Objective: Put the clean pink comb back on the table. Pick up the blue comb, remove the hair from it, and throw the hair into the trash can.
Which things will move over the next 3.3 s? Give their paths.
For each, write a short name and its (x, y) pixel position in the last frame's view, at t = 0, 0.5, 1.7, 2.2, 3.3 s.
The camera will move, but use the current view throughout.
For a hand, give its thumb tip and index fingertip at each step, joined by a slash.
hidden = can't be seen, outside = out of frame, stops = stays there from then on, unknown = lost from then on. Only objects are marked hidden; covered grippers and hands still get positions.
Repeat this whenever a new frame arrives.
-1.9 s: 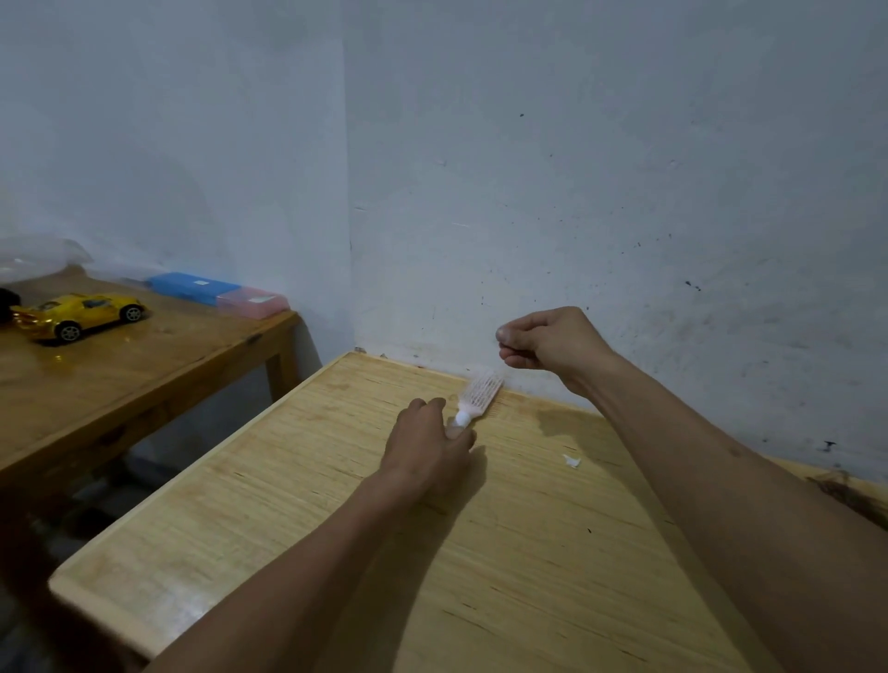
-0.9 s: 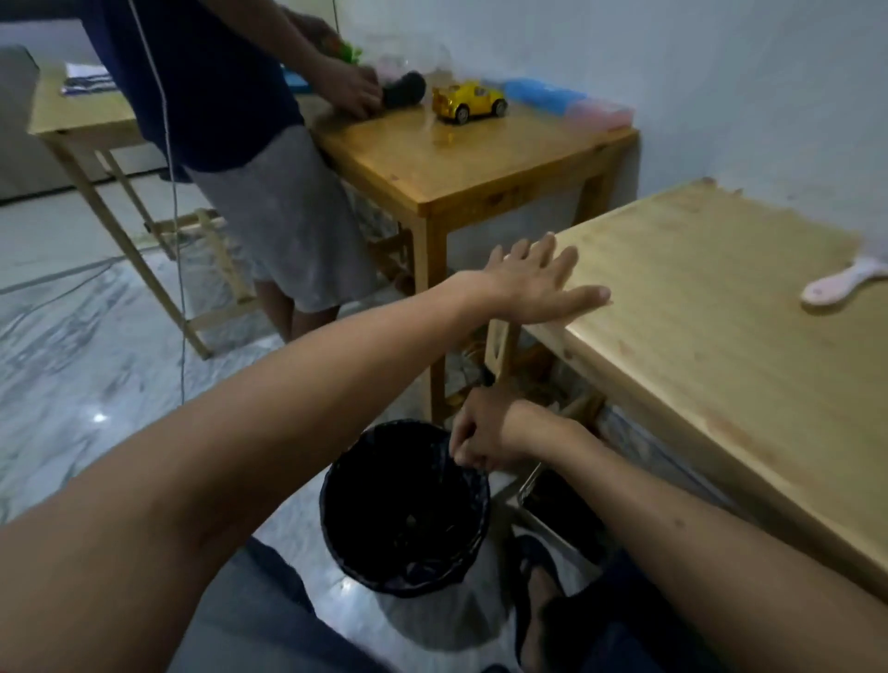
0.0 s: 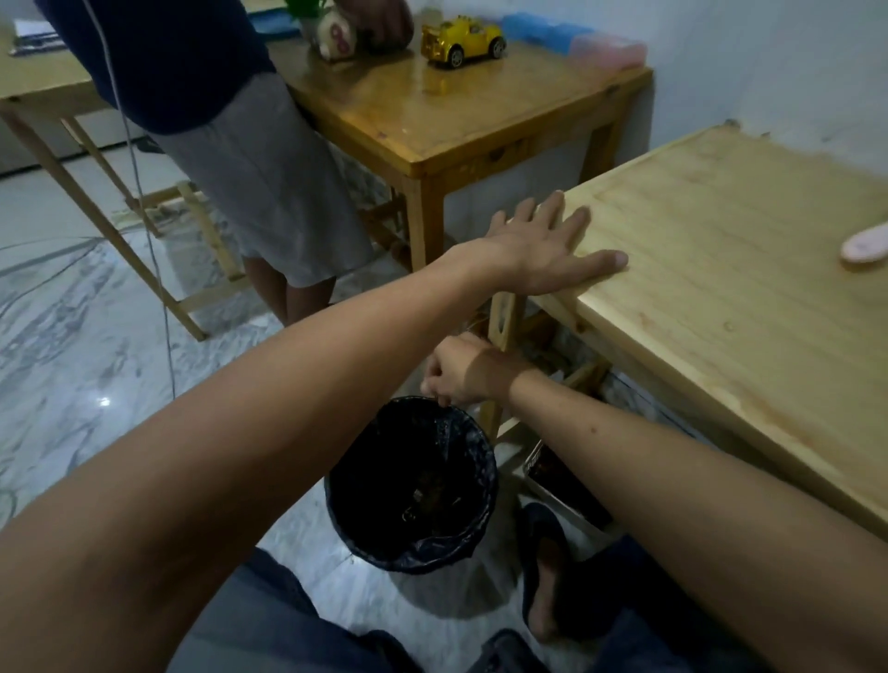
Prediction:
light blue hairbrush: hidden hidden hidden outside (860, 274)
left hand: (614, 258)/(582, 209) (644, 247)/(605, 209) outside outside (802, 352)/(701, 282)
right hand: (423, 387)/(431, 395) (767, 320)/(744, 333) outside outside outside

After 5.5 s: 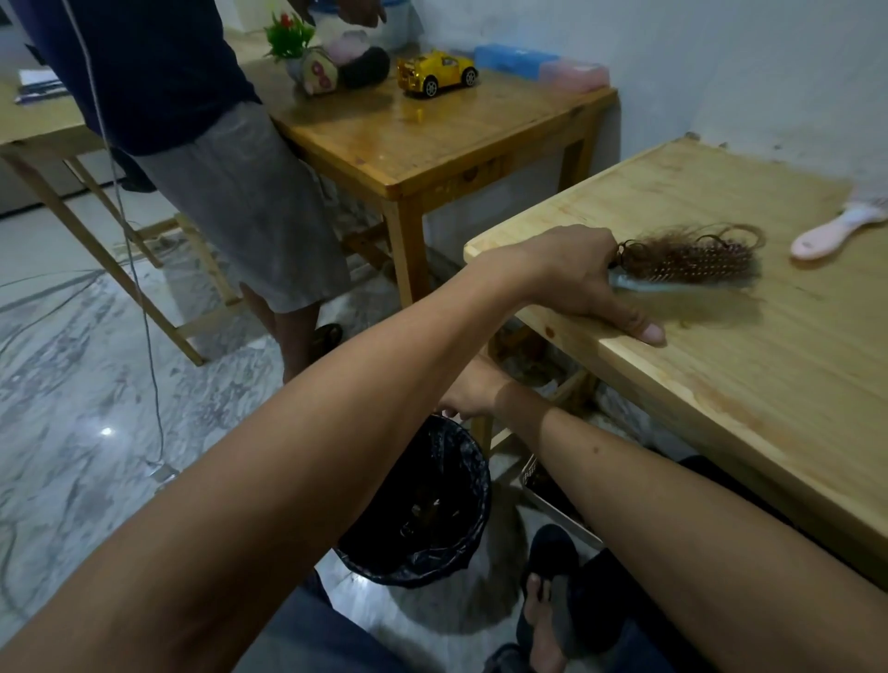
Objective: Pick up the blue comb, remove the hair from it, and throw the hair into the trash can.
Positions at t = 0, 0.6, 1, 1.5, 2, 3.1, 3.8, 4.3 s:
light blue hairbrush: (617, 276) (555, 239) (400, 283) (310, 420) (240, 510) (306, 452) (250, 477) (302, 428)
clump of brown hair: (685, 257) (630, 190) (452, 235) (347, 379) (265, 473) (332, 411) (256, 428) (326, 381)
left hand: (655, 329)/(610, 290) (635, 229)/(575, 272) (430, 251)/(428, 284) (334, 402)/(307, 434) (258, 487)/(235, 533) (319, 431)/(315, 467) (250, 436)/(264, 473) (304, 391)/(310, 431)
right hand: (435, 402)/(437, 408) (501, 393)/(493, 389) (505, 325)/(483, 320) (378, 336)/(377, 338) (392, 259)/(387, 260) (358, 386)/(365, 398) (421, 355)/(420, 360) (334, 424)/(332, 410)

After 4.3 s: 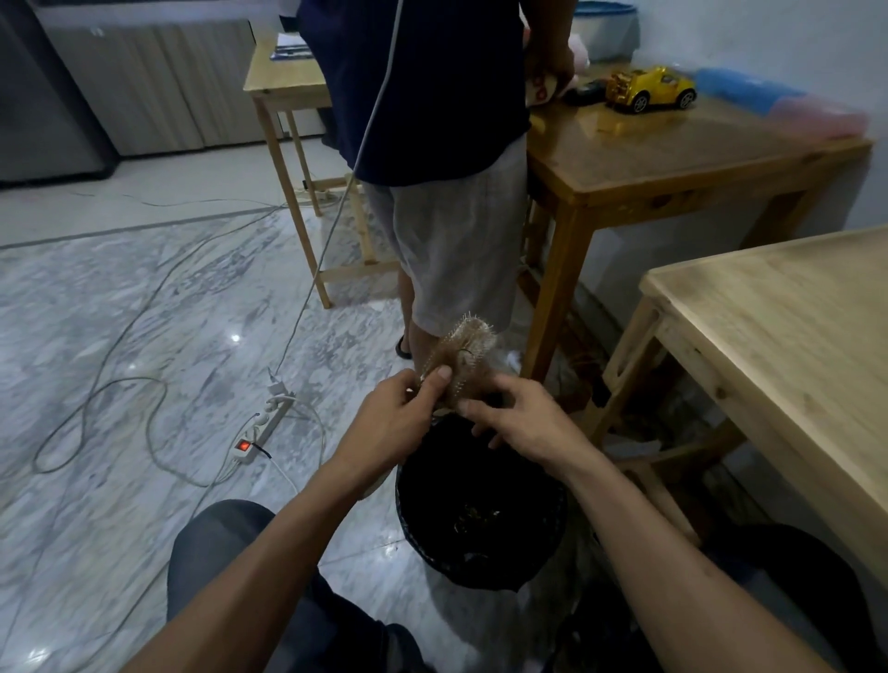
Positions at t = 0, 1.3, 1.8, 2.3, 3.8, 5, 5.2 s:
light blue hairbrush: (431, 395) (410, 421) (404, 420) (376, 430) (373, 411) (417, 423) (409, 427)
clump of brown hair: (463, 361) (442, 392) (443, 395) (390, 392) (382, 369) (438, 401) (425, 409)
left hand: (446, 363)/(436, 401) (409, 352)/(431, 394) (405, 361)/(418, 394) (377, 385)/(384, 428) (362, 368)/(384, 403) (425, 392)/(417, 434) (412, 403)/(406, 446)
right hand: (458, 403)/(457, 390) (486, 398)/(484, 406) (505, 386)/(503, 398) (541, 356)/(534, 359) (499, 423)/(484, 424) (522, 347)/(513, 359) (564, 304)/(552, 313)

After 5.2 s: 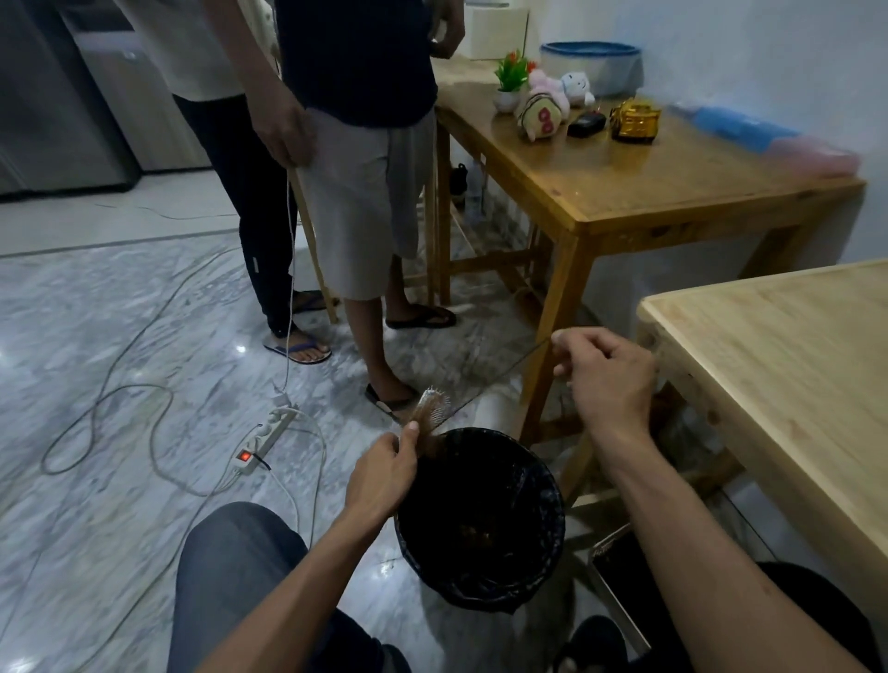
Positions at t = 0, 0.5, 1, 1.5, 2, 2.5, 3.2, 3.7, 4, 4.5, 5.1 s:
light blue hairbrush: (411, 441) (419, 443) (432, 449) (432, 446) (402, 446) (445, 440) (427, 474) (438, 448) (460, 448) (427, 463) (425, 463)
clump of brown hair: (427, 423) (432, 418) (448, 417) (447, 406) (401, 401) (458, 399) (434, 428) (443, 419) (480, 426) (436, 444) (479, 467)
left hand: (414, 417)/(407, 460) (421, 409)/(415, 457) (426, 405)/(432, 457) (427, 399)/(441, 448) (389, 399)/(412, 447) (438, 396)/(453, 448) (419, 426)/(435, 476) (450, 423)/(437, 456) (491, 440)/(466, 458) (459, 456)/(418, 477) (444, 485)/(439, 467)
right hand: (563, 327)/(551, 335) (519, 386)/(517, 404) (526, 395)/(524, 406) (495, 415)/(496, 430) (553, 368)/(545, 377) (481, 429)/(482, 442) (569, 359)/(565, 371) (549, 436)/(547, 413) (503, 399)/(512, 375) (580, 334)/(571, 332) (539, 429)/(527, 400)

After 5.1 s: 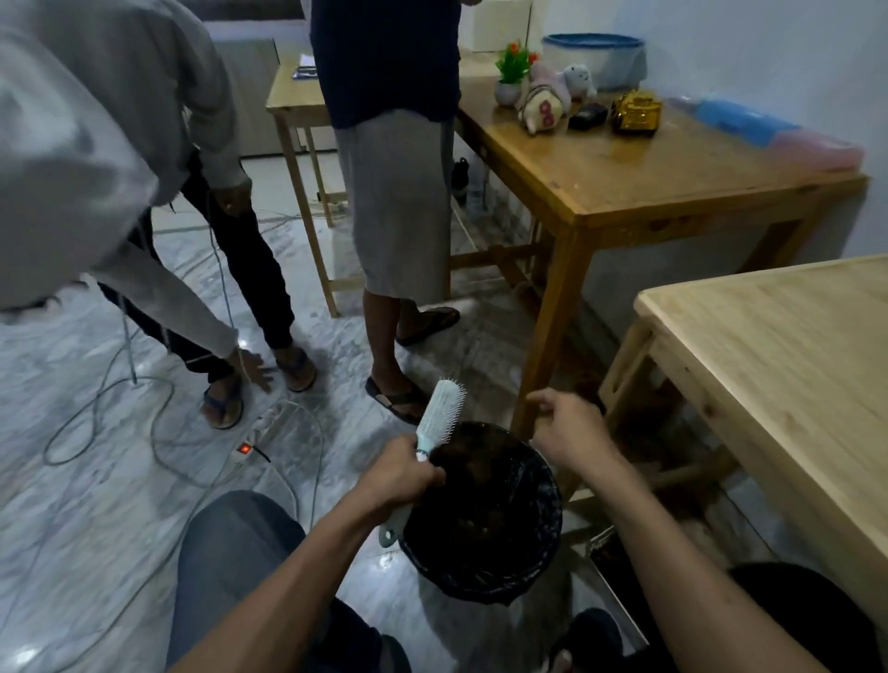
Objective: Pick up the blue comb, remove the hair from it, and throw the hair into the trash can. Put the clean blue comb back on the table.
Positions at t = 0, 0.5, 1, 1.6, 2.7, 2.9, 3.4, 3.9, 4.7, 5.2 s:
light blue hairbrush: (422, 455) (464, 423) (451, 428) (441, 417) (447, 428) (452, 432) (416, 435) (440, 423) (593, 325) outside
clump of brown hair: (475, 458) (485, 465) (507, 471) (490, 532) (490, 532) (490, 532) (490, 532) (490, 532) (490, 532) hidden
left hand: (441, 476)/(435, 458) (467, 438)/(467, 419) (450, 430)/(463, 412) (442, 420)/(449, 407) (449, 430)/(455, 420) (452, 437)/(460, 415) (413, 441)/(417, 430) (456, 431)/(449, 409) (588, 351)/(583, 329) outside
right hand: (535, 422)/(524, 393) (491, 417)/(491, 389) (507, 406)/(502, 426) (515, 390)/(518, 391) (537, 356)/(522, 401) (515, 385)/(513, 401) (525, 406)/(520, 430) (494, 383)/(498, 392) (663, 279)/(665, 284) outside

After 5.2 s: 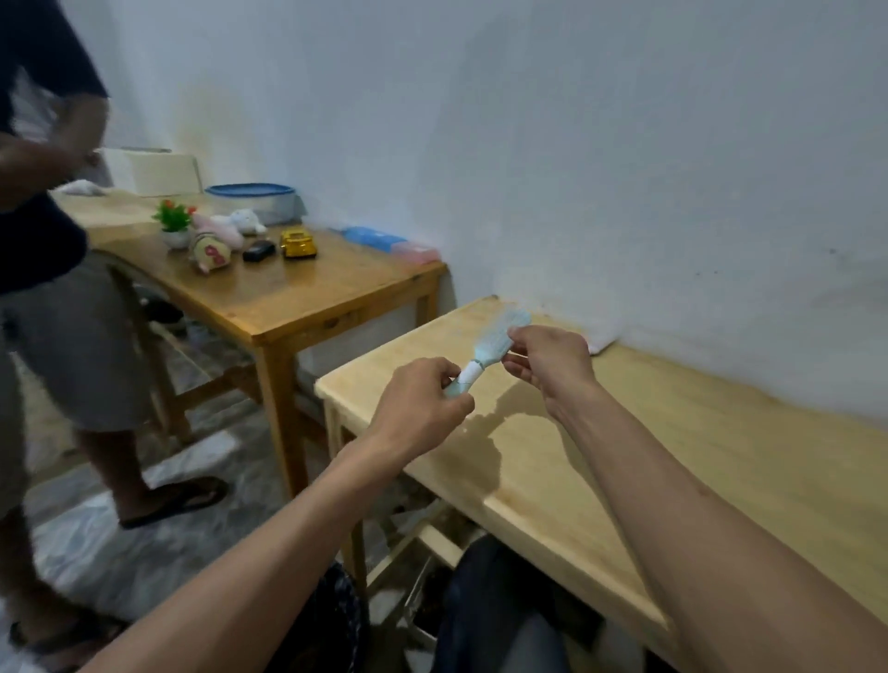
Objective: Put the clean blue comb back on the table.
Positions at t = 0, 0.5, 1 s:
light blue hairbrush: (472, 370) (609, 379) (618, 370)
left hand: (465, 394)/(463, 376) (602, 405)/(592, 406) (617, 376)/(612, 384)
right hand: (512, 334)/(510, 339) (639, 357)/(637, 363) (653, 343)/(644, 355)

